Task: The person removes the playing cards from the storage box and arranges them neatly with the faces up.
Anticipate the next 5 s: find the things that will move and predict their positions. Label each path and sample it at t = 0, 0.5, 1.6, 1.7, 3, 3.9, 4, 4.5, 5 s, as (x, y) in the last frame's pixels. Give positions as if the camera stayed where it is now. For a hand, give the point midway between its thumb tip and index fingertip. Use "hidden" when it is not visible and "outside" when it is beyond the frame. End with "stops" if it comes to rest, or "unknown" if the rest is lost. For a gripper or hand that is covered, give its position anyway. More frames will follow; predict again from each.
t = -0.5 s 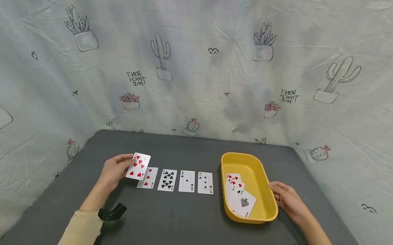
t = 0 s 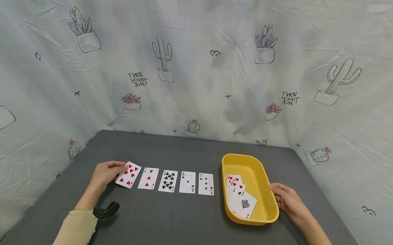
ace of spades playing card: (245, 203) (245, 203) (245, 203) (245, 203) (245, 203) (247, 206) (250, 207) stops
left hand: (123, 167) (121, 170) (118, 171) (118, 171) (235, 187) (245, 187) (247, 189) (252, 196) (250, 193)

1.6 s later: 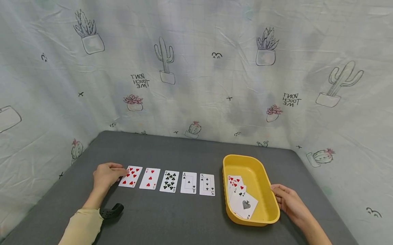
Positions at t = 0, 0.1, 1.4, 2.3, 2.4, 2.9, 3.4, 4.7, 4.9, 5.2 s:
ace of spades playing card: (246, 204) (246, 204) (246, 204) (248, 206) (251, 208) (253, 209) (253, 209) (256, 207) (257, 206) (255, 203)
left hand: (120, 171) (120, 171) (236, 187) (246, 188) (248, 190) (253, 196) (251, 193) (253, 191) (255, 190) (249, 187)

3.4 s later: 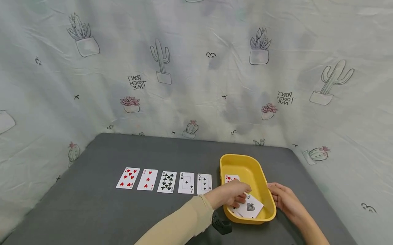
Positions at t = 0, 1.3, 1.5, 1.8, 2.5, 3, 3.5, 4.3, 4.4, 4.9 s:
ace of spades playing card: (250, 207) (253, 205) (254, 204) (252, 201) (256, 197) (250, 202) (258, 204) (261, 205) (259, 204) (262, 203)
left hand: (247, 191) (250, 189) (251, 188) (246, 185) (245, 185) (243, 185) (246, 188) (256, 194) stops

